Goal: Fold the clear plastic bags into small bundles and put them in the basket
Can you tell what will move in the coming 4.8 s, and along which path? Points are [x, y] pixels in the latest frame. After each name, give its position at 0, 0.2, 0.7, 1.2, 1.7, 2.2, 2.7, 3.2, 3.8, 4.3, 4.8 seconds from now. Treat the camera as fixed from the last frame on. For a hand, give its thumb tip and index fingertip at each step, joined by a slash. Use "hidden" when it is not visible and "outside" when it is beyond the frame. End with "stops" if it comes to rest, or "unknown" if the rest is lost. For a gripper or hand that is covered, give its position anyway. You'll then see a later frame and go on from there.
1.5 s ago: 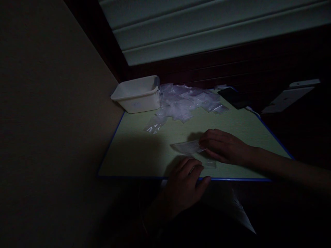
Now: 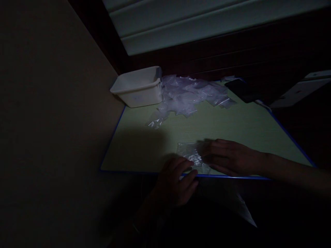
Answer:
clear plastic bag: [195, 156] [194, 156] [194, 156] [194, 156] [194, 156] [193, 155] [193, 155] [199, 157] [198, 155] [201, 127] [202, 125]
left hand: [196, 183]/[199, 174] [212, 197]/[212, 178] [216, 198]/[207, 172] [219, 202]/[209, 171] [219, 202]/[210, 171] [216, 202]/[209, 173] [216, 202]/[201, 168] [211, 196]/[200, 167] [210, 198]/[199, 169] [196, 135]/[197, 139] [199, 128]/[198, 135]
right hand: [213, 165]/[206, 163] [212, 165]/[204, 162] [212, 165]/[203, 161] [212, 165]/[203, 162] [211, 169]/[203, 165] [214, 176]/[204, 170] [215, 173]/[202, 160] [199, 152]/[199, 148] [198, 153]/[193, 145] [201, 125]/[201, 116] [203, 123]/[201, 116]

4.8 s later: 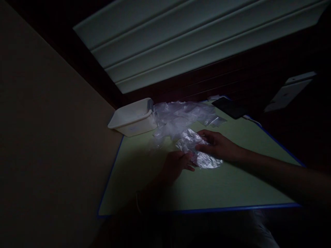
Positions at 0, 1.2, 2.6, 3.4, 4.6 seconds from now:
clear plastic bag: [198, 149] [201, 152] [211, 178] [208, 169] [195, 147]
left hand: [194, 153]/[196, 159] [194, 156]/[197, 164] [205, 163]/[204, 163] [196, 158]/[194, 161] [180, 143]/[181, 146]
right hand: [197, 149]/[194, 140] [202, 138]/[202, 148] [207, 169]/[209, 175] [205, 161]/[205, 166] [209, 142]/[203, 140]

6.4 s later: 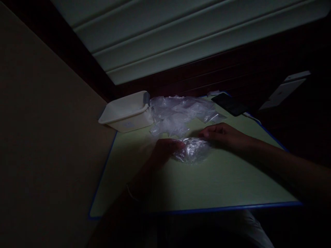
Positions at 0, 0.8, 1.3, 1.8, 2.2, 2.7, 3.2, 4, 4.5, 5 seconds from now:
clear plastic bag: [190, 149] [195, 143] [193, 139] [195, 141] [201, 151] [198, 147] [197, 147] [200, 150] [197, 152] [198, 154]
left hand: [184, 145]/[183, 148] [180, 136]/[187, 141] [189, 144]/[190, 145] [189, 145]/[190, 146] [194, 153]/[195, 157] [189, 148]/[189, 152] [188, 148]/[188, 151] [190, 150]/[190, 153] [187, 146]/[188, 148] [184, 143]/[186, 141]
right hand: [203, 135]/[197, 140] [199, 139]/[200, 146] [198, 138]/[198, 143] [199, 136]/[199, 144] [199, 135]/[200, 141] [201, 141]/[200, 147] [201, 143]/[201, 149] unknown

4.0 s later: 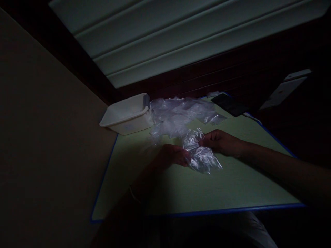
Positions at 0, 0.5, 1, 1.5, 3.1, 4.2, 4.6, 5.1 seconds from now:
clear plastic bag: [200, 152] [198, 153] [199, 156] [195, 153] [199, 156] [198, 152] [198, 154] [208, 174]
left hand: [190, 151]/[190, 155] [188, 147]/[188, 150] [184, 145]/[187, 142] [180, 144]/[182, 146] [188, 148]/[188, 151] [189, 150]/[189, 154] [186, 146]/[186, 150] [200, 162]/[197, 163]

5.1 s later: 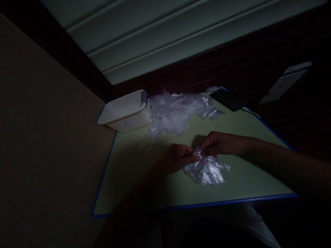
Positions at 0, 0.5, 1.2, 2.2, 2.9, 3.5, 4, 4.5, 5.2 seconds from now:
clear plastic bag: [206, 168] [198, 151] [200, 155] [198, 144] [192, 136] [191, 139] [195, 142] [196, 144] [197, 145]
left hand: [198, 157]/[196, 158] [190, 144]/[188, 149] [193, 146]/[191, 152] [188, 142]/[186, 140] [181, 135]/[180, 133] [184, 139]/[186, 141] [186, 140]/[187, 143] [185, 140]/[187, 142] [182, 141]/[185, 140]
right hand: [203, 155]/[203, 160] [197, 141]/[199, 146] [197, 145]/[197, 150] [199, 133]/[199, 141] [194, 137]/[196, 144] [196, 144]/[200, 149] [196, 136]/[198, 143] [197, 138]/[199, 141] [201, 135]/[196, 135]

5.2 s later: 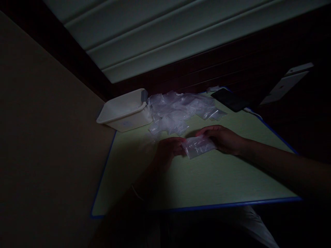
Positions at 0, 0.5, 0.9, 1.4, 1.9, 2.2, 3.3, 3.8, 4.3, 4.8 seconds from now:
clear plastic bag: [198, 146] [195, 144] [194, 144] [194, 142] [194, 141] [194, 141] [195, 144] [193, 150] stops
left hand: [183, 141]/[185, 141] [186, 143]/[184, 141] [186, 142]/[182, 136] [184, 141]/[182, 136] [185, 139]/[184, 135] [188, 141]/[188, 145] [186, 143]/[188, 140] [190, 147]/[191, 145] [189, 141]/[189, 139] [192, 149]/[194, 148]
right hand: [202, 136]/[197, 135] [198, 137]/[193, 133] [198, 132]/[193, 137] [197, 143]/[192, 142] [197, 141]/[194, 141] [198, 139]/[195, 140] [200, 145]/[189, 133] [198, 151]/[189, 144] [199, 145]/[196, 145] [200, 149]/[192, 145]

